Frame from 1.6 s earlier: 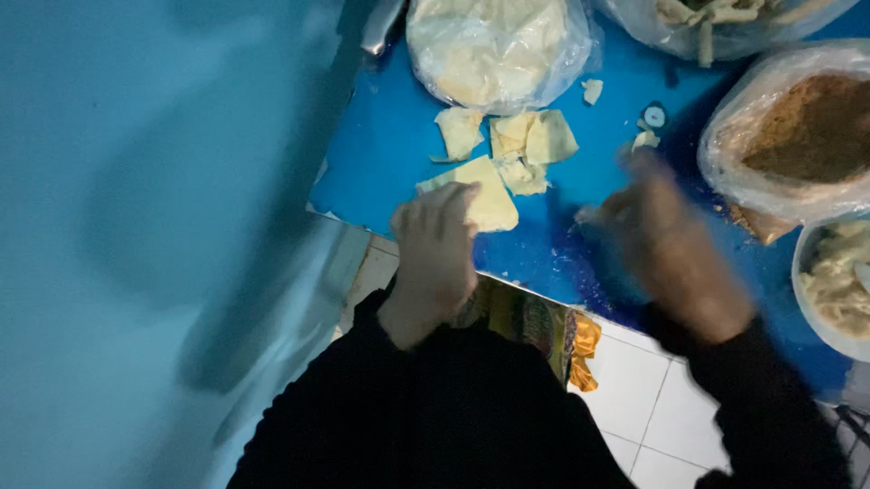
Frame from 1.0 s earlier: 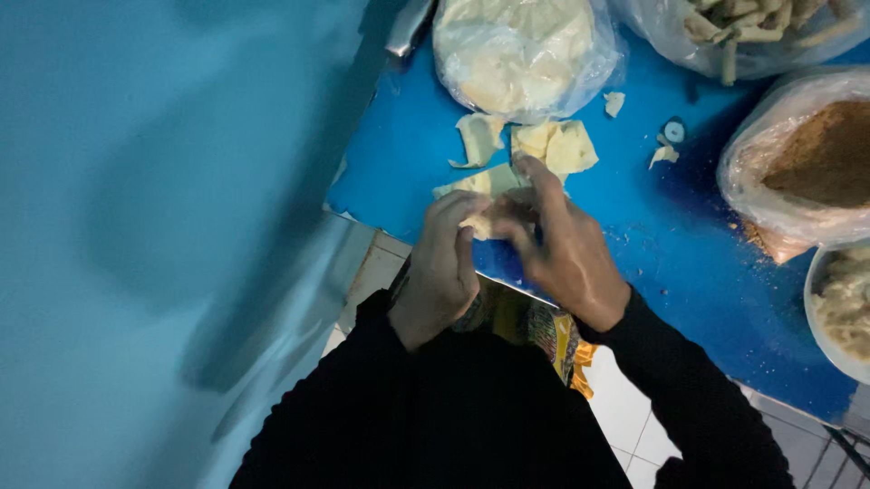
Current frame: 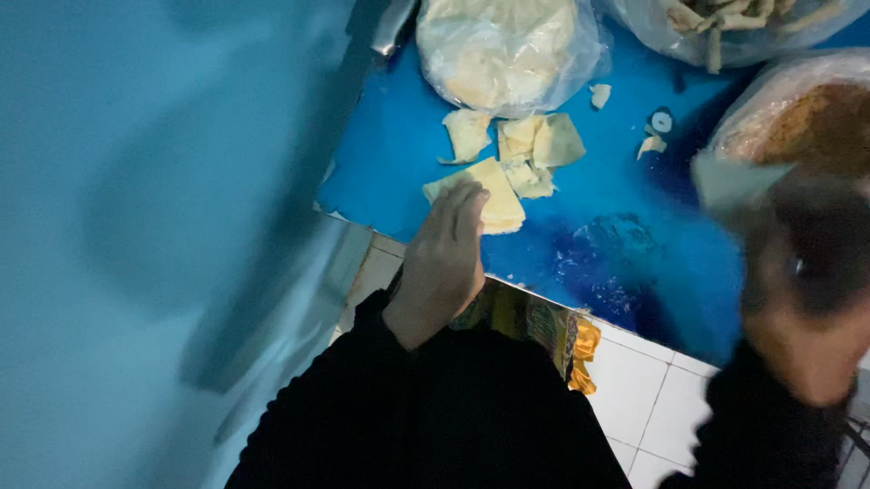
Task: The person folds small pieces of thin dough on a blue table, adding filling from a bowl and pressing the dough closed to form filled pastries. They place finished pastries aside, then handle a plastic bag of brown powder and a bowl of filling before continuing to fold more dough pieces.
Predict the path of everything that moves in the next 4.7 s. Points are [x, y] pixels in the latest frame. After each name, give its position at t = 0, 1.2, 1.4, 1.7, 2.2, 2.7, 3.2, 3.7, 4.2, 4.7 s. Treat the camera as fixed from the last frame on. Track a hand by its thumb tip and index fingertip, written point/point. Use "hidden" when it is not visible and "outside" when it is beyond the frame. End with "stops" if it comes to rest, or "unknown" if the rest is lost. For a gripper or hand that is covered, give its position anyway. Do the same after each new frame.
thin triangular dough wrapper: [734, 185] [580, 273] [575, 270] [593, 271] [597, 285] [597, 285] [587, 282] [595, 280] [600, 282] [595, 271]
left hand: [477, 230]/[481, 195] [543, 310]/[543, 282] [539, 309]/[538, 279] [546, 313]/[547, 280] [550, 303]/[550, 268] [551, 292]/[534, 273] [547, 281]/[535, 274] [539, 306]/[572, 277] [546, 320]/[579, 289] [563, 306]/[580, 290]
right hand: [703, 234]/[728, 211] [619, 285]/[581, 234] [620, 275]/[584, 223] [737, 236]/[696, 204] [839, 107]/outside [680, 245]/[706, 219] [634, 304]/[640, 283] [641, 303]/[655, 268] [644, 313]/[659, 261] [613, 307]/[628, 255]

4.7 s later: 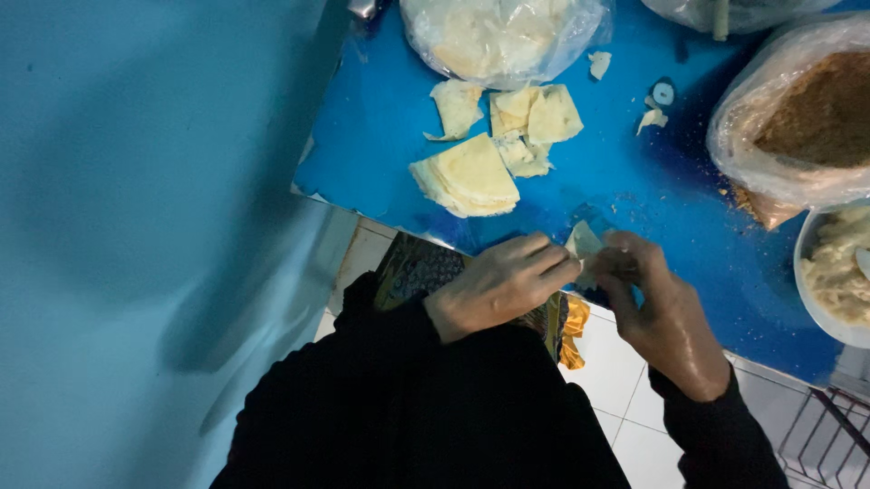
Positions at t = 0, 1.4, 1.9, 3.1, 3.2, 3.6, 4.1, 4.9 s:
thin triangular dough wrapper: hidden hidden hidden [478, 180] [478, 180] [469, 170] [466, 169] [528, 161]
left hand: [557, 280]/[571, 266] [559, 264]/[564, 251] [555, 274]/[563, 259] [444, 188]/[459, 151] [442, 189]/[455, 155] [458, 188]/[438, 147] [443, 181]/[433, 151] [525, 217]/[509, 189]
right hand: [599, 279]/[612, 235] [596, 265]/[599, 228] [601, 279]/[601, 240] [673, 137]/[694, 75] [529, 196]/[528, 146] [488, 189]/[488, 121] [471, 196]/[479, 129] [553, 172]/[590, 117]

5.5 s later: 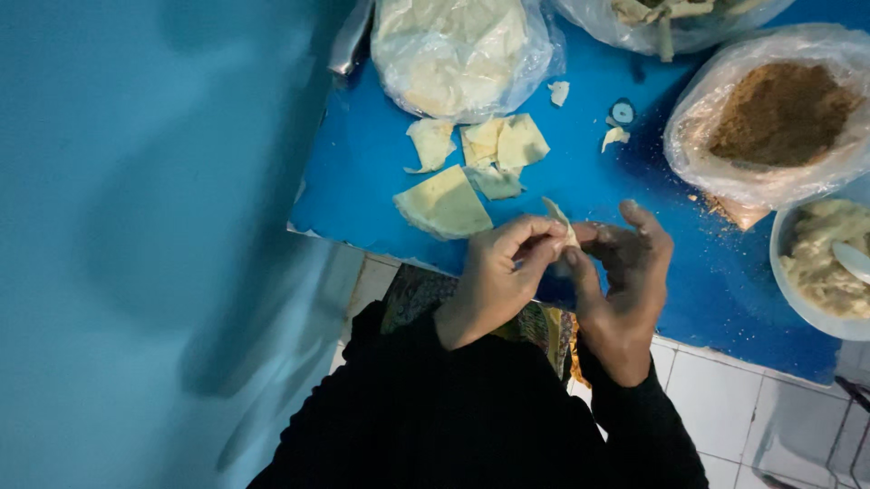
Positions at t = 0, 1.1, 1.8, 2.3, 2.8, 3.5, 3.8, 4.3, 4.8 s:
thin triangular dough wrapper: [561, 228] [562, 247] [551, 257] [589, 229] [565, 265] [563, 267] [562, 268] [562, 268] [551, 268]
thin triangular dough wrapper: hidden hidden [533, 259] [459, 204] [438, 208] stops
left hand: [557, 241]/[561, 231] [567, 267]/[559, 247] [554, 275]/[539, 243] [462, 206]/[446, 178] [531, 304]/[537, 288] [533, 315]/[541, 284] [534, 318]/[541, 288] [530, 308]/[545, 292] [528, 306]/[544, 289]
right hand: [571, 255]/[628, 207] [584, 270]/[630, 238] [570, 270]/[605, 229] [608, 256]/[630, 225] [760, 304]/[821, 271] [774, 315]/[795, 306] [771, 305]/[796, 307] [772, 308]/[776, 290] [589, 268]/[557, 230]

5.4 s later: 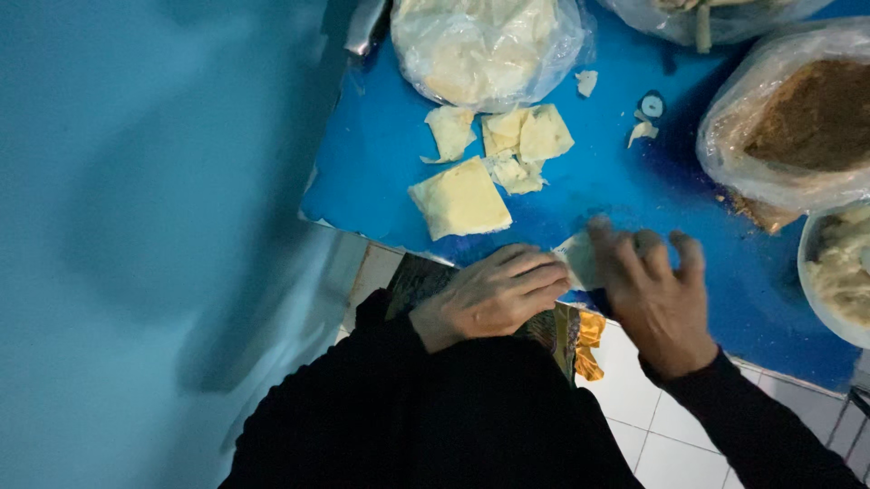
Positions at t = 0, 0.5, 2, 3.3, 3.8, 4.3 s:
left hand: [548, 300]/[564, 284] [550, 302]/[564, 285] [542, 267]/[541, 251] [551, 273]/[560, 257] [548, 292]/[571, 271] [557, 267]/[573, 250]
right hand: [614, 261]/[598, 217] [612, 273]/[585, 243] [774, 105]/[854, 47] [620, 273]/[639, 254] [610, 281]/[623, 254] [587, 264]/[598, 224]

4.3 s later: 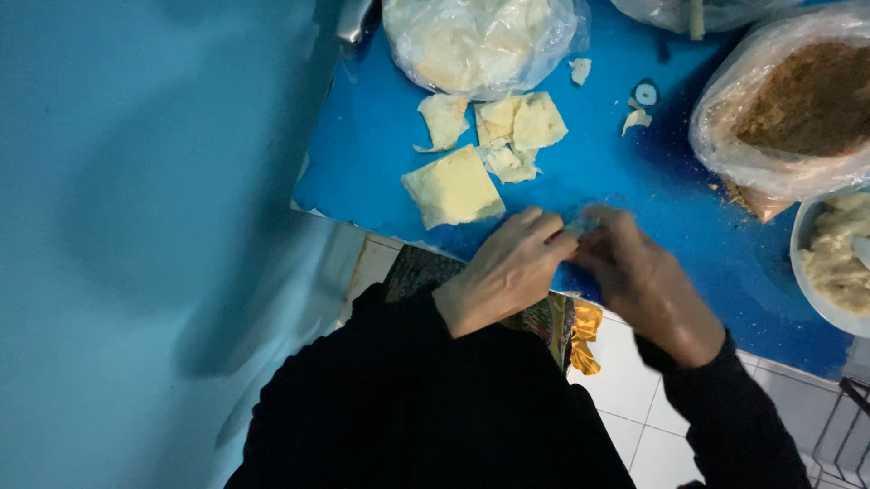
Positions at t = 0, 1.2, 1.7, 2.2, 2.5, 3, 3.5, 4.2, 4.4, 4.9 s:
thin triangular dough wrapper: [453, 187] [453, 187] [453, 187] [453, 187] [454, 186] [496, 214] [582, 207] [590, 267] stops
left hand: [551, 259]/[567, 242] [551, 260]/[562, 242] [562, 270]/[564, 220] [442, 199]/[439, 154] [437, 199]/[438, 163] [505, 240]/[487, 168] [570, 237]/[565, 213] [574, 295]/[577, 274] [554, 307]/[561, 274] [552, 300]/[562, 274]
right hand: [581, 255]/[591, 215] [589, 258]/[603, 211] [585, 287]/[590, 222] [691, 135]/[743, 50] [489, 227]/[474, 165] [534, 205]/[543, 141] [595, 222]/[617, 151] [781, 301]/[804, 262] [795, 299]/[815, 268] [787, 299]/[813, 288]

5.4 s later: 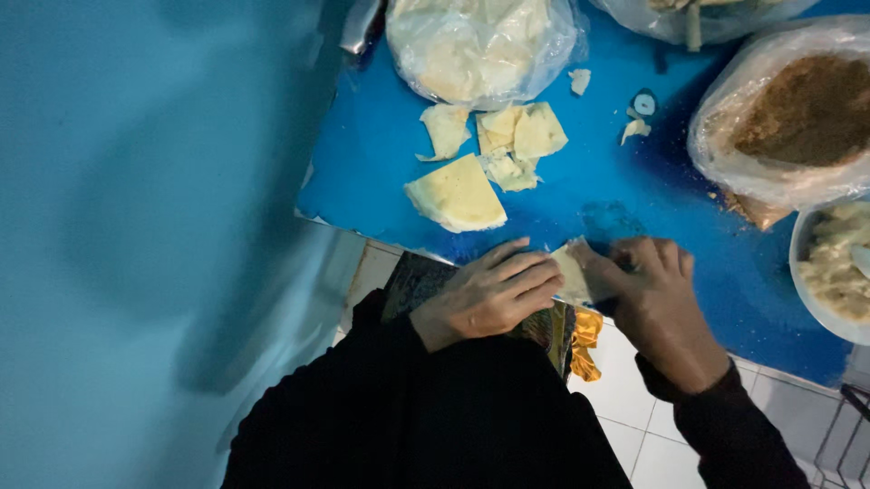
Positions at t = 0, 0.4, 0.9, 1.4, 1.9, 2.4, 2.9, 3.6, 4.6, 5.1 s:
thin triangular dough wrapper: [572, 273] [582, 272] [583, 272] [570, 274] [582, 271] [580, 272] [580, 272] [581, 270] [580, 255] [582, 252]
left hand: [549, 306]/[561, 283] [546, 303]/[561, 283] [548, 303]/[559, 281] [545, 301]/[559, 283] [548, 300]/[559, 280] [540, 285]/[545, 261] [548, 277]/[535, 262] [552, 277]/[545, 264] [558, 280]/[568, 271] [562, 279]/[572, 262]
right hand: [610, 298]/[581, 254] [624, 279]/[592, 246] [628, 267]/[603, 243] [596, 285]/[577, 242] [749, 224]/[730, 194] [743, 116]/[784, 89] [624, 259]/[639, 237] [616, 285]/[627, 269] [588, 293]/[599, 255] [600, 286]/[601, 250]

